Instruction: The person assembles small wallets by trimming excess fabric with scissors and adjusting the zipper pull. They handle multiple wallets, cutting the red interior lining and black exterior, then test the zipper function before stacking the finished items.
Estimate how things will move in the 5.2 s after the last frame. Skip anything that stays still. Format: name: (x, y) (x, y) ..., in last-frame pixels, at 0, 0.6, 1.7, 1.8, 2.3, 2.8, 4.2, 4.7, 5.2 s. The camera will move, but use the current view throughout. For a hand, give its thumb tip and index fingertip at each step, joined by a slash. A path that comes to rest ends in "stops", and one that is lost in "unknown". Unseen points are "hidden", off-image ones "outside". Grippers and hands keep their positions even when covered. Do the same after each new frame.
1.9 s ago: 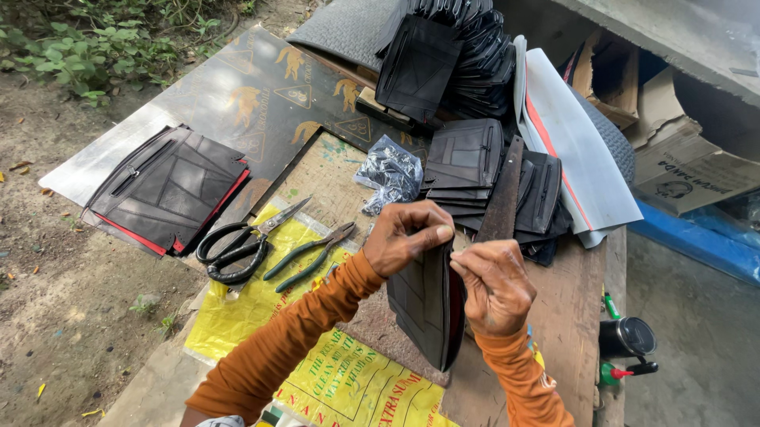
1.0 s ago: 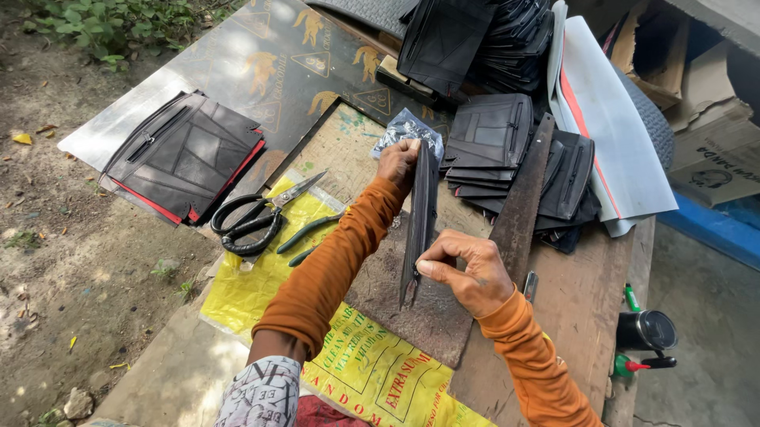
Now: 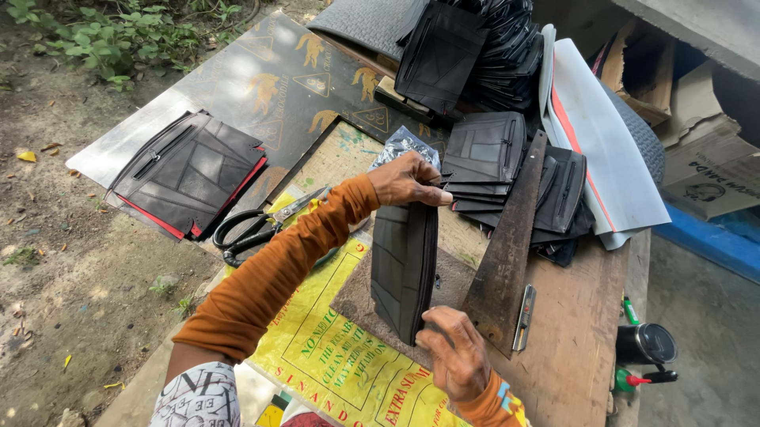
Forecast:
black zippered wallet with red lining: (405, 266) (411, 254) (417, 275) (416, 273) (409, 280) (401, 276) (401, 282) (400, 259) (398, 285)
left hand: (449, 205)/(420, 202) (433, 184)/(420, 195) (441, 247)/(436, 250) (435, 249)/(433, 250) (449, 260)/(449, 259) (448, 263)/(447, 264) (446, 267)/(445, 267) (456, 267)/(453, 267) (453, 287)/(452, 290)
right hand: (425, 331)/(426, 328) (476, 256)/(482, 244) (456, 260)/(456, 256) (450, 267)/(450, 260) (472, 258)/(461, 247) (459, 250)/(458, 243) (461, 263)/(452, 253) (470, 265)/(463, 263) (464, 290)/(458, 290)

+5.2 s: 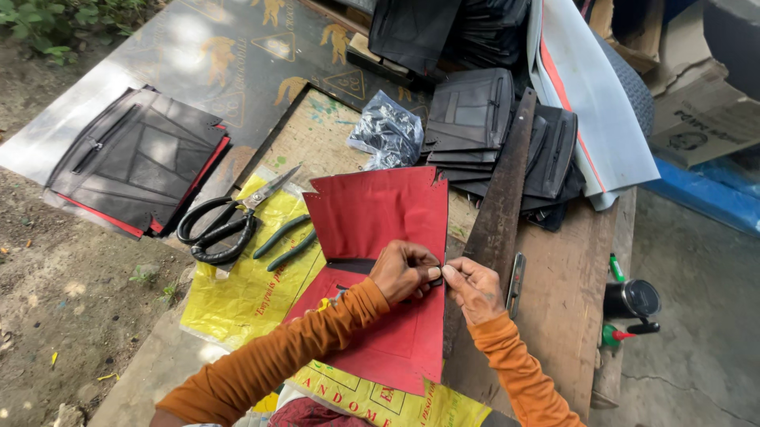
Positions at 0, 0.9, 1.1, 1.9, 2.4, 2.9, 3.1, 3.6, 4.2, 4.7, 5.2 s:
black zippered wallet with red lining: (380, 270) (384, 279) (383, 276) (379, 267) (378, 281) (340, 269) (335, 270) (335, 265) (338, 268) (373, 225) (396, 222)
left hand: (437, 269)/(437, 272) (434, 279)/(429, 282) (430, 278)/(426, 282) (424, 265)/(426, 264) (374, 255)/(388, 248) (335, 258)/(363, 232) (335, 260)/(361, 237) (280, 239)/(283, 245) (268, 241)/(274, 245) (294, 211)/(308, 214) (331, 197)/(321, 217)
right hand: (449, 270)/(443, 270) (441, 272)/(447, 276) (440, 271)/(447, 277) (449, 268)/(438, 264) (397, 281)/(405, 257) (349, 280)/(354, 258) (353, 279)/(362, 250) (402, 286)/(403, 276) (423, 270)/(412, 257) (442, 274)/(461, 239) (465, 278)/(482, 247)

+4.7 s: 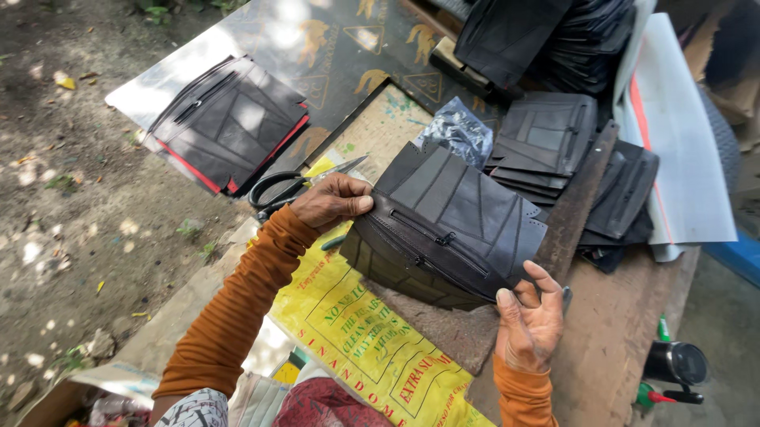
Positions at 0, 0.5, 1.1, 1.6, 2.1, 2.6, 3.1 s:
black zippered wallet with red lining: (442, 231) (464, 234) (442, 249) (462, 296) (460, 305) (474, 310) (492, 296)
left hand: (369, 203)/(380, 208) (408, 197)/(394, 214) (447, 222)/(418, 223) (493, 262)/(496, 271) (491, 281)/(480, 275) (515, 295)/(515, 288) (534, 302)/(535, 299)
right hand: (501, 295)/(528, 265) (521, 305)/(546, 277) (509, 301)/(515, 275) (506, 300)/(523, 278) (510, 310)/(527, 288) (530, 316)/(540, 294) (545, 313)/(554, 295)

